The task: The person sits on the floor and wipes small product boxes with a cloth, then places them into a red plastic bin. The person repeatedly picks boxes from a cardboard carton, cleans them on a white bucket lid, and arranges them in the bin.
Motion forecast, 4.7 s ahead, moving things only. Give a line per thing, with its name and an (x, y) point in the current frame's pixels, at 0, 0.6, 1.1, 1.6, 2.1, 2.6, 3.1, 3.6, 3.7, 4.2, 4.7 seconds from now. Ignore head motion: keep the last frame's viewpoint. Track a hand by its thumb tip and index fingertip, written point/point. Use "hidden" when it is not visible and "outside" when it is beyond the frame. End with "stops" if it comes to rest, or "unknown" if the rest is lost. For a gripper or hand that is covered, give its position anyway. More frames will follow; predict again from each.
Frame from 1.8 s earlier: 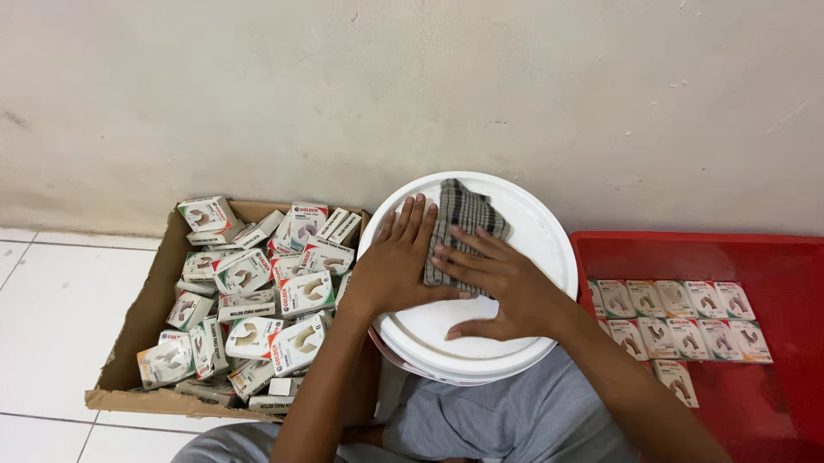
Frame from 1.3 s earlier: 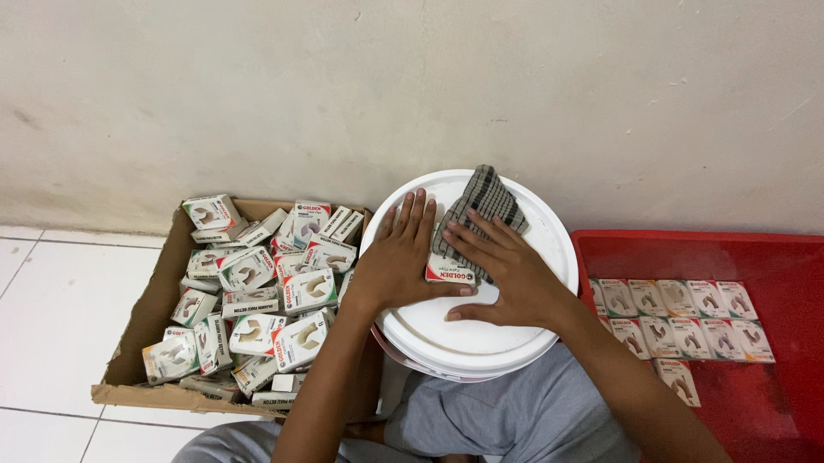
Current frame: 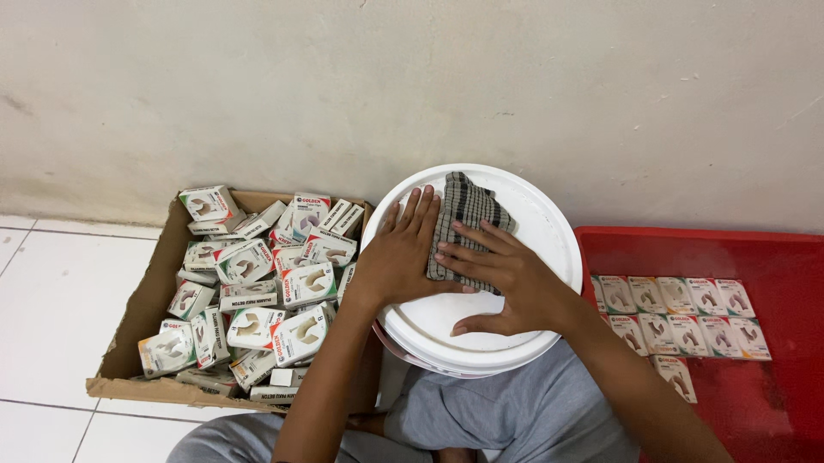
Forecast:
grey checked cloth: (469, 224) (472, 221) (468, 224) (511, 215) (505, 237) stops
small white Golden product box: hidden (447, 270) (448, 263) (448, 255) (446, 257) (474, 251) (781, 283) (816, 358) (800, 366) (750, 379) (725, 385)
left hand: (467, 294)/(437, 201) (470, 294)/(436, 201) (465, 296)/(439, 198) (466, 301)/(429, 216) (456, 319)/(418, 219) (473, 297)/(435, 197) (749, 324)/(735, 213) (794, 395)/(785, 314) (771, 394)/(774, 323) (740, 398)/(727, 346) (730, 415)/(716, 351)
right hand: (450, 335)/(437, 261) (450, 314)/(442, 249) (460, 285)/(440, 266) (492, 275)/(483, 242) (443, 292)/(468, 221) (469, 293)/(503, 202) (742, 329)/(817, 250) (792, 388)/outside (782, 393)/outside (742, 408)/(768, 367) (718, 411)/(737, 372)

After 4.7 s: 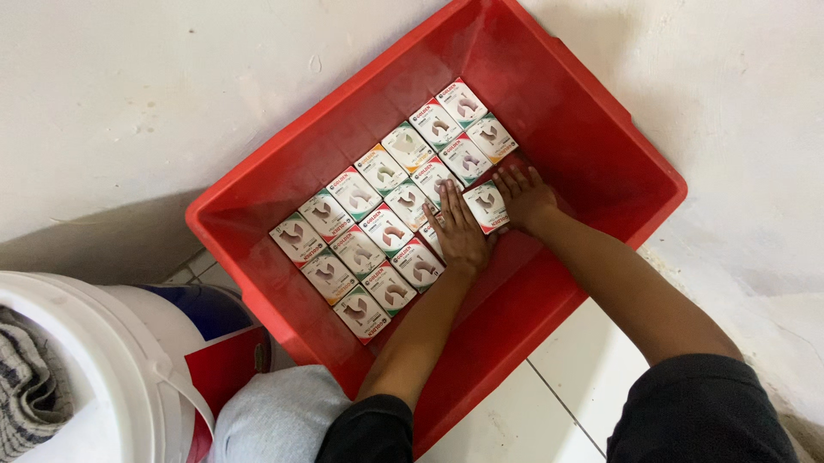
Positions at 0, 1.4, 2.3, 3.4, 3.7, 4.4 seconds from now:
small white Golden product box: (487, 207) (468, 221) stops
left hand: (500, 235)/(458, 188) (416, 275)/(391, 175) outside outside outside outside
right hand: (499, 227)/(497, 177) (470, 183)/(472, 118) outside outside outside outside

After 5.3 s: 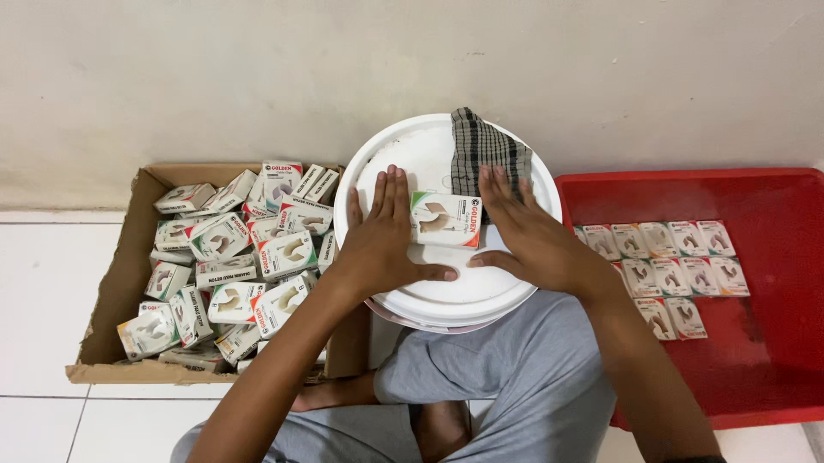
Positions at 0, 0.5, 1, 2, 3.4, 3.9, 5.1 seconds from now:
grey checked cloth: (487, 154) (486, 153) (469, 187) (469, 190) (475, 182) stops
small white Golden product box: (445, 220) (441, 218) (422, 230) (423, 234) (434, 226) stops
left hand: (457, 283)/(404, 176) (460, 259)/(435, 169) (454, 263)/(429, 166) (453, 260)/(423, 168) stops
right hand: (469, 263)/(476, 175) (514, 172)/(506, 142) (444, 238)/(430, 207) (443, 263)/(429, 219) (440, 280)/(438, 202) (439, 268)/(435, 206) (440, 262)/(434, 200)

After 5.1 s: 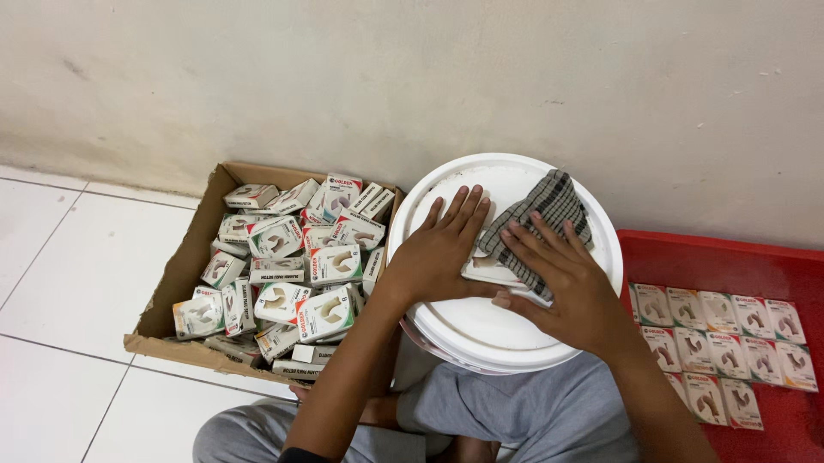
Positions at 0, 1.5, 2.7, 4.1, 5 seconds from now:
left hand: (504, 300)/(487, 205) (507, 300)/(488, 202) (504, 297)/(488, 203) (486, 305)/(492, 198) (504, 310)/(483, 205)
right hand: (494, 302)/(498, 239) (491, 315)/(494, 247) (494, 306)/(495, 246) (530, 266)/(523, 243) (497, 294)/(492, 232)

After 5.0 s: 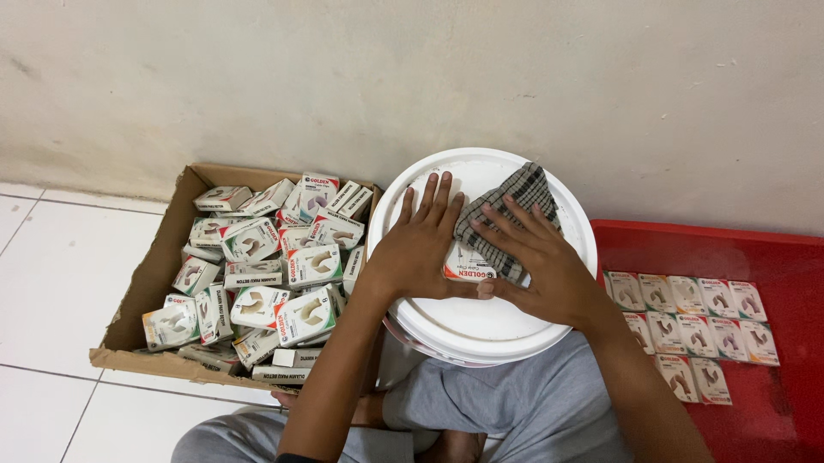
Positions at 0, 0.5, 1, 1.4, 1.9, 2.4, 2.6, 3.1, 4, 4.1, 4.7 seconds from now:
grey checked cloth: (511, 215) (512, 208) (515, 208) (539, 228) (554, 211) (554, 211) (554, 211) (554, 211) (540, 205) (501, 213) (489, 218)
small white Golden product box: (469, 256) (471, 257) (471, 258) (464, 250) (462, 251) (459, 239) (461, 224) (469, 226) (473, 247) (459, 251) hidden
left hand: (485, 302)/(461, 199) (490, 302)/(465, 192) (489, 299)/(464, 198) (473, 305)/(453, 191) (452, 307)/(442, 192) (465, 292)/(442, 187) (454, 266)/(444, 161) (446, 236)/(456, 188) (485, 291)/(492, 201) (477, 295)/(474, 190) (482, 295)/(459, 193)
right hand: (478, 287)/(471, 225) (491, 256)/(479, 223) (492, 257)/(478, 225) (532, 300)/(519, 252) (474, 301)/(482, 197) (476, 280)/(482, 196) (485, 256)/(487, 175) (489, 250)/(480, 212) (518, 229)/(521, 207) (480, 276)/(470, 241) (463, 319)/(451, 251)

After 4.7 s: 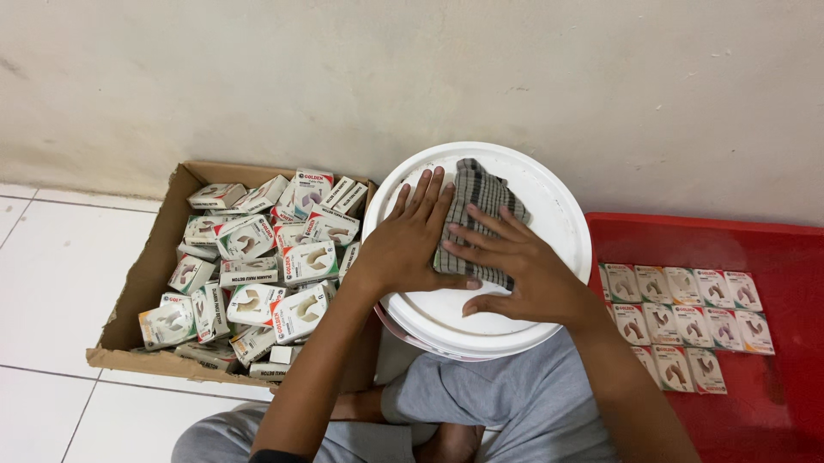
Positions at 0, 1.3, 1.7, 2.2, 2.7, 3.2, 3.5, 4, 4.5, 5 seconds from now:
grey checked cloth: (479, 216) (503, 205) (495, 205) (486, 214) (480, 219) (482, 221) (502, 205) (505, 207) (488, 216) (483, 223)
small white Golden product box: hidden (463, 253) (461, 257) (446, 263) (452, 259) (459, 256) (463, 254) (463, 254) (458, 262) hidden
right hand: (456, 316)/(444, 249) (454, 296)/(457, 216) (454, 307)/(451, 224) (453, 310)/(448, 241) (454, 325)/(444, 254) (457, 324)/(443, 258) (455, 298)/(459, 217) (456, 300)/(460, 221) (453, 309)/(450, 233) (457, 327)/(445, 258)

